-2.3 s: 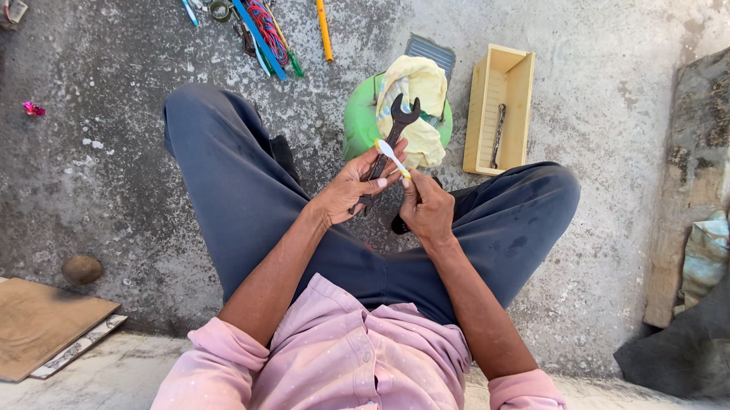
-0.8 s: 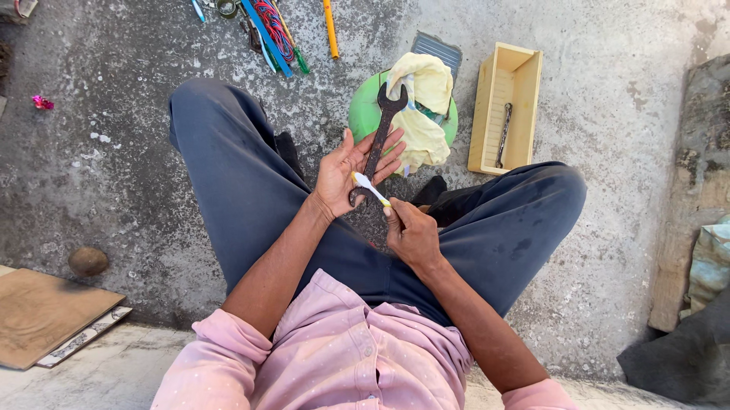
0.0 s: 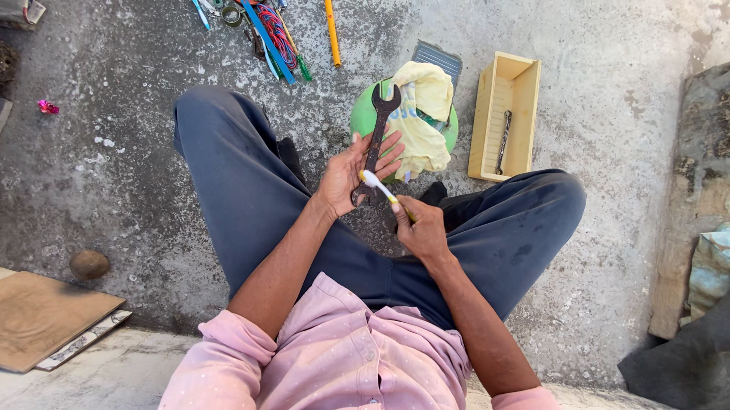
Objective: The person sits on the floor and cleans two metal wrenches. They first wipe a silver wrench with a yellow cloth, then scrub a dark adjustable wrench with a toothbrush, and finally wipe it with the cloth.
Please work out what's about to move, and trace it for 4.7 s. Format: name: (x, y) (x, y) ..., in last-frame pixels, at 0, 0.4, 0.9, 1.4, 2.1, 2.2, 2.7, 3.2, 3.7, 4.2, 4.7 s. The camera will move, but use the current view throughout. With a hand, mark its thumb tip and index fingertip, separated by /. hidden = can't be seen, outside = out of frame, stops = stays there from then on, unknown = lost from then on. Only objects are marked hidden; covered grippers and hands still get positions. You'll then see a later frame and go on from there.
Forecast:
dark open-ended wrench: (375, 143) (374, 148) (380, 149) (386, 159) (382, 168) (388, 165) (381, 164) (369, 148) (348, 139) (349, 136) (343, 131)
white and yellow toothbrush: (390, 197) (388, 198) (395, 188) (410, 172) (412, 170) (426, 157) (408, 166) (405, 174) (381, 205) (376, 208) (387, 197)
left hand: (355, 134)/(388, 128) (369, 142)/(391, 139) (374, 149)/(396, 154) (385, 157)/(394, 171) (382, 155)/(388, 173) (386, 161)/(388, 180) (378, 147)/(398, 174) (363, 134)/(384, 158) (337, 123)/(354, 144) (334, 117)/(353, 139) (326, 117)/(348, 138)
right hand: (392, 203)/(393, 197) (391, 205)/(391, 200) (397, 194)/(398, 189) (413, 177)/(414, 170) (417, 172)/(423, 163) (421, 167)/(426, 159) (410, 173)/(413, 166) (407, 181)/(407, 176) (387, 210)/(392, 202) (381, 214)/(385, 207) (389, 206)/(395, 200)

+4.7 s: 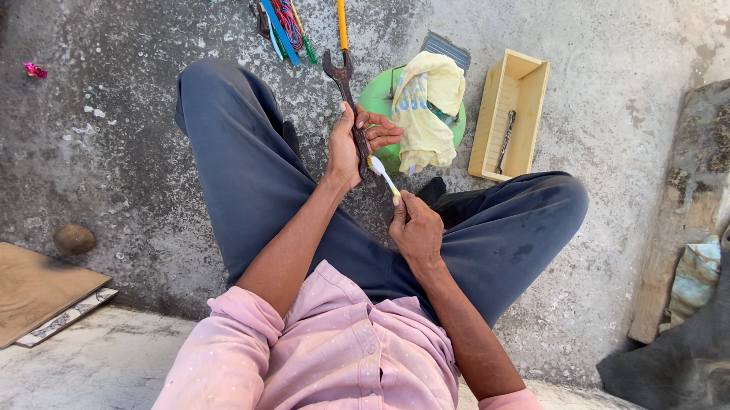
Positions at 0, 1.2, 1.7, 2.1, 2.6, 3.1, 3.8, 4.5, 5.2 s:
dark open-ended wrench: (354, 118) (357, 135) (360, 137) (357, 138) (357, 136) (359, 117) stops
left hand: (338, 103)/(358, 126) (355, 117)/(363, 123) (358, 119)/(366, 126) (356, 121)/(364, 124) (357, 119)/(364, 126) (349, 107)/(371, 114) (347, 108)/(367, 115) (343, 108)/(370, 105) (347, 107)/(373, 106)
right hand: (395, 199)/(401, 193) (393, 198)/(394, 192) (388, 206)/(383, 207) (401, 195)/(407, 186) (395, 195)/(397, 189) (393, 201)/(393, 202) (390, 200)/(394, 198) (398, 198)/(402, 194) (395, 198)/(401, 193)

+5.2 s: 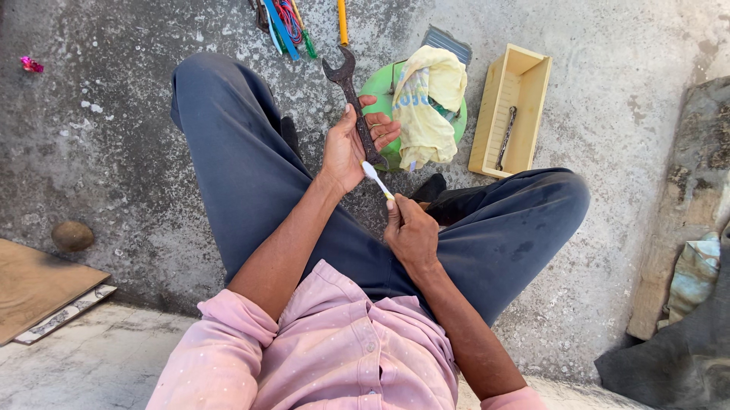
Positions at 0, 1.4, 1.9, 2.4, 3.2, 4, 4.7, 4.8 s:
dark open-ended wrench: (357, 113) (353, 118) (356, 114) (356, 115) (372, 122) stops
white and yellow toothbrush: (387, 192) (401, 187) (403, 178) (400, 185) (397, 185) (395, 189) (399, 175) (401, 177)
left hand: (347, 102)/(374, 100) (343, 102)/(361, 102) (343, 102)/(365, 103) (344, 104)/(368, 101) (363, 110)/(388, 123) (351, 102)/(402, 114) (346, 103)/(399, 117) (343, 103)/(398, 117)

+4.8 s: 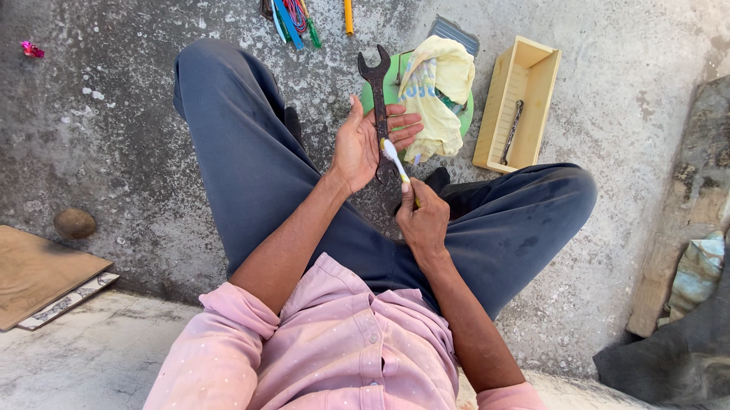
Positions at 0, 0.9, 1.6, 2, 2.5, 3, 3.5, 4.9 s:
white and yellow toothbrush: (403, 173) (402, 173) (403, 176) (397, 188) (405, 174) (396, 182) stops
left hand: (346, 97)/(401, 112) (343, 97)/(399, 108) (343, 96)/(400, 108) (341, 94)/(397, 105) (343, 96)/(402, 111) (344, 99)/(398, 107) (333, 100)/(387, 103) (348, 108)/(400, 120)

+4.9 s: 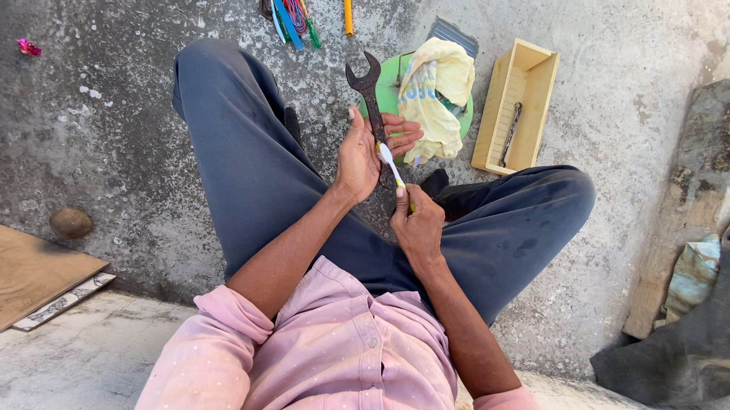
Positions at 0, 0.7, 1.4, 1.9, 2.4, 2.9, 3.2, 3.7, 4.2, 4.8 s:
dark open-ended wrench: (375, 118) (380, 124) (391, 144) (389, 141) (392, 147) (394, 154) (390, 152) (389, 146) (393, 137) (386, 143)
white and yellow toothbrush: (398, 179) (400, 166) (410, 154) (402, 167) (417, 144) (412, 139) (415, 144) (428, 135) (434, 141) (429, 145)
left hand: (348, 106)/(400, 118) (351, 110)/(387, 91) (358, 111)/(415, 122) (360, 114)/(413, 119) (370, 121)/(413, 128) (383, 128)/(410, 146) (377, 127)/(408, 136) (380, 121)/(407, 141) (398, 132)/(403, 134) (389, 124)/(402, 131)
right hand: (403, 179)/(405, 181) (403, 175)/(406, 180) (408, 171)/(408, 172) (407, 168)/(409, 172) (415, 157)/(414, 162) (414, 147)/(415, 148) (418, 151)/(420, 153) (426, 149)/(427, 153) (434, 151)/(436, 162) (431, 155)/(422, 170)

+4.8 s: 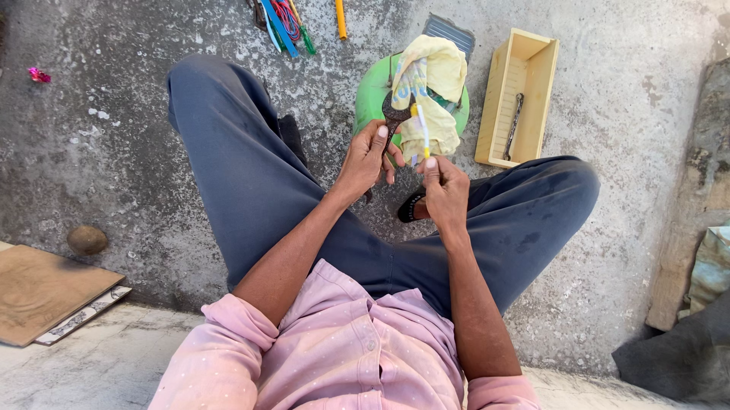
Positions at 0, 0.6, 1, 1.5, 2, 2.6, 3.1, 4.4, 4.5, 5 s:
dark open-ended wrench: (382, 146) (375, 158) (380, 158) (391, 142) (396, 140) (380, 156) (375, 156) (363, 144) (361, 140) (354, 138)
white and yellow toothbrush: (425, 146) (411, 154) (414, 145) (419, 156) (434, 150) (417, 155) (402, 162) (394, 200) (389, 209) (396, 206)
left hand: (383, 127)/(397, 134) (374, 116)/(415, 131) (381, 122)/(420, 129) (392, 137)/(412, 147) (396, 136)/(412, 146) (372, 118)/(413, 126) (350, 108)/(411, 123) (335, 98)/(391, 106) (329, 98)/(384, 105) (331, 103)/(366, 105)
right hand: (427, 156)/(419, 171) (412, 161)/(416, 162) (417, 153)/(418, 156) (425, 160)/(421, 175) (436, 162)/(440, 162) (419, 166)/(419, 158) (405, 166)/(411, 164) (397, 209)/(400, 207) (394, 216)/(397, 214) (396, 218)/(401, 216)

